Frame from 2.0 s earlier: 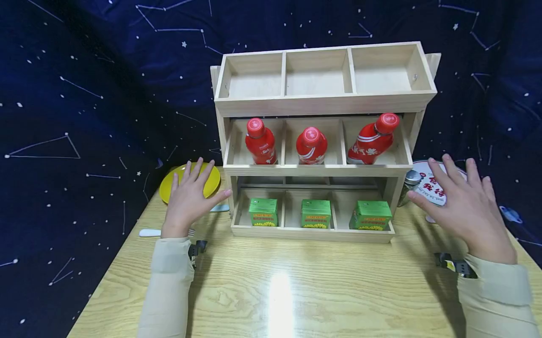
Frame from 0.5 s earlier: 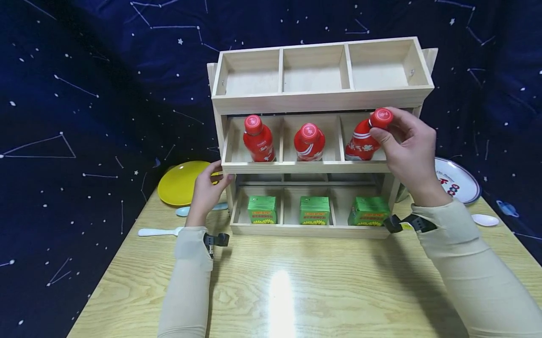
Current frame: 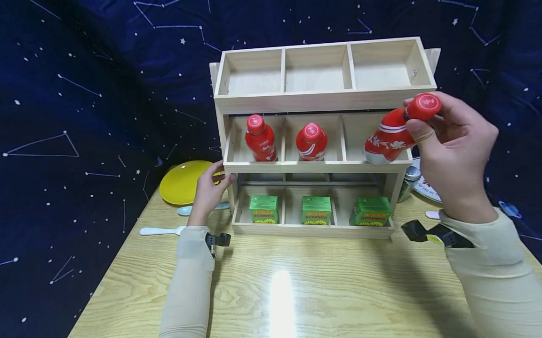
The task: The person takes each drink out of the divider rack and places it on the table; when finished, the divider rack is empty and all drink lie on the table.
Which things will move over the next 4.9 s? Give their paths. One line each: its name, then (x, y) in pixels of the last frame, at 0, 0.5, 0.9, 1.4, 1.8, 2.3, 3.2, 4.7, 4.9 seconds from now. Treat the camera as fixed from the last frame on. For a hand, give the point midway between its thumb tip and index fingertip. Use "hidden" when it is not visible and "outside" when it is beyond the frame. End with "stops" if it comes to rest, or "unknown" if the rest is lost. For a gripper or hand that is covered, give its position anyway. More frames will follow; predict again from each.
red drink bottle: (395, 134) (443, 172) (432, 199) (413, 199) stops
red drink bottle: (312, 144) (312, 144) (312, 144) (312, 144) (312, 144) (312, 144) (312, 144) (385, 201) (415, 212)
right hand: (416, 105) (466, 143) (450, 172) (430, 176) (429, 180) (427, 163) (313, 136) (404, 169) (436, 181)

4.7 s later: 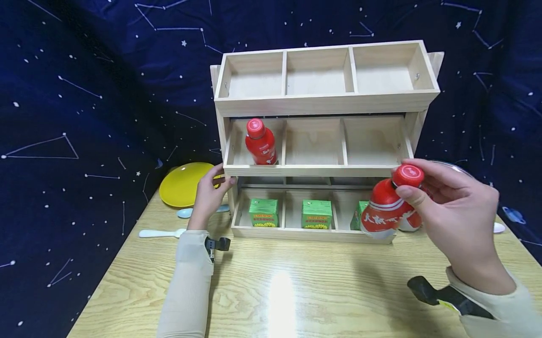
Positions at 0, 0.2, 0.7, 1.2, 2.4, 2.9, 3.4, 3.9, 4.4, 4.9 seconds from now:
red drink bottle: (387, 207) (418, 218) (464, 227) (449, 224) stops
red drink bottle: (261, 144) (261, 144) (261, 144) (261, 144) (261, 144) (261, 144) (261, 144) (259, 144) (267, 140) (304, 179)
right hand: (406, 174) (440, 186) (490, 195) (474, 197) (414, 178) (334, 154) (271, 135) (256, 131) (267, 121) (308, 153)

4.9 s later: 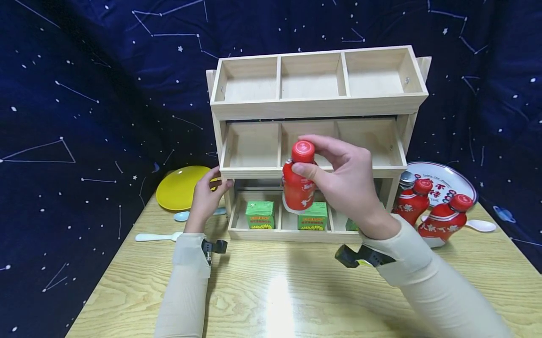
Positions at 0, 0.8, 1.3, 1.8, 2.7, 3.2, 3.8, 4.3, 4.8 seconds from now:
red drink bottle: (299, 180) (390, 235) (443, 236) (488, 237) (484, 232) (481, 227) stops
green drink carton: (351, 224) (351, 224) (351, 224) (351, 224) (351, 224) (351, 224) (351, 224) (363, 214) (365, 214)
right hand: (302, 154) (405, 210) unknown

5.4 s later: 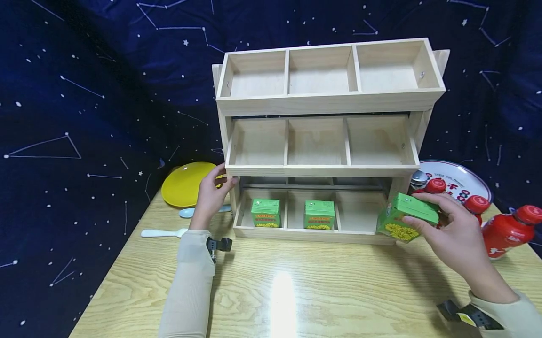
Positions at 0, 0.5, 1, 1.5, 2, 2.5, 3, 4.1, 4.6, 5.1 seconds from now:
green drink carton: (406, 218) (438, 245) (435, 250) (430, 249) (435, 251) stops
green drink carton: (319, 215) (319, 215) (319, 215) (319, 215) (319, 215) (319, 215) (319, 215) (330, 212) (355, 231) (380, 252)
right hand: (413, 207) (439, 232) (437, 235) (432, 236) (432, 234) (390, 223) (337, 211) (331, 205) (356, 221) (378, 240)

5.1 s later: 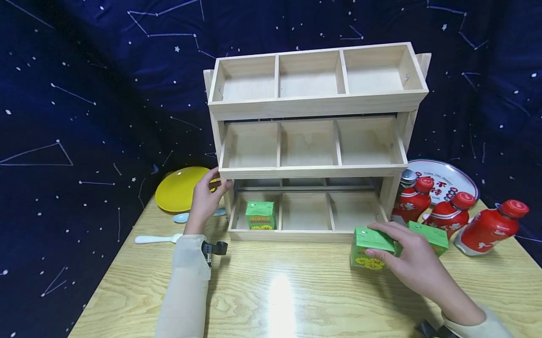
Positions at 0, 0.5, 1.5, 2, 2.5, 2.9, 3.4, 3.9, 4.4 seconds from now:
green drink carton: (260, 215) (260, 215) (260, 215) (260, 215) (260, 215) (260, 215) (262, 212) (276, 233) (299, 255)
right hand: (370, 238) (373, 242) (343, 235) (283, 224) (266, 210) (265, 210) (267, 206) (281, 225) (304, 248)

